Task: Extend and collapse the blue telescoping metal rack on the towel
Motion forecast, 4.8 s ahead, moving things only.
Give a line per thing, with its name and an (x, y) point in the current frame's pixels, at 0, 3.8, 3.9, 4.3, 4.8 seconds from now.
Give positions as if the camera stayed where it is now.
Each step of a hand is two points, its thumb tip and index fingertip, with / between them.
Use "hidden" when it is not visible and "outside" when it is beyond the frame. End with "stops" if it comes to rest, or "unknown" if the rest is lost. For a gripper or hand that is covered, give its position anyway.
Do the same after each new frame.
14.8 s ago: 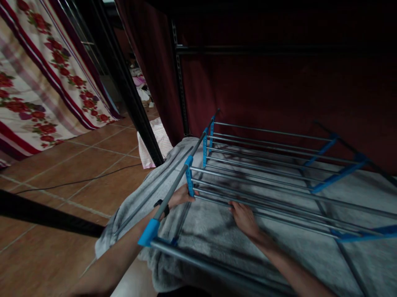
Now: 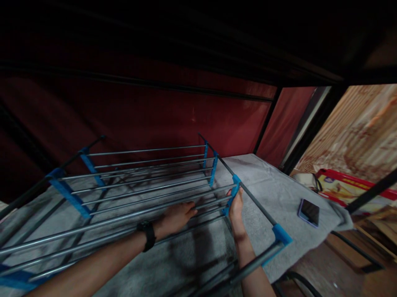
metal rack with blue plastic brackets: (158, 195) (144, 218) (143, 214) (149, 216) (151, 215)
right hand: (239, 189)/(231, 194) (249, 286)/(251, 275) (253, 280)/(255, 272) (252, 274)/(250, 257) (257, 256)/(254, 244)

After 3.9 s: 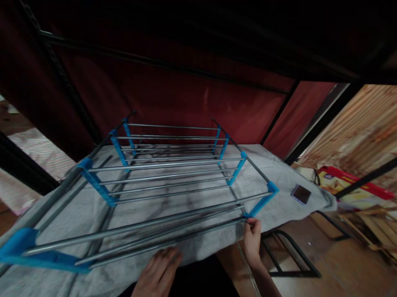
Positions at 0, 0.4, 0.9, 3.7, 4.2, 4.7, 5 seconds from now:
metal rack with blue plastic brackets: (169, 175) (175, 175) (178, 172) stops
left hand: (169, 264)/(187, 253) (201, 224)/(206, 213) (207, 221)/(211, 216) (250, 212)/(249, 210) stops
right hand: (247, 223)/(249, 221) (247, 221)/(246, 212) (252, 208)/(251, 203) (252, 213)/(249, 209) stops

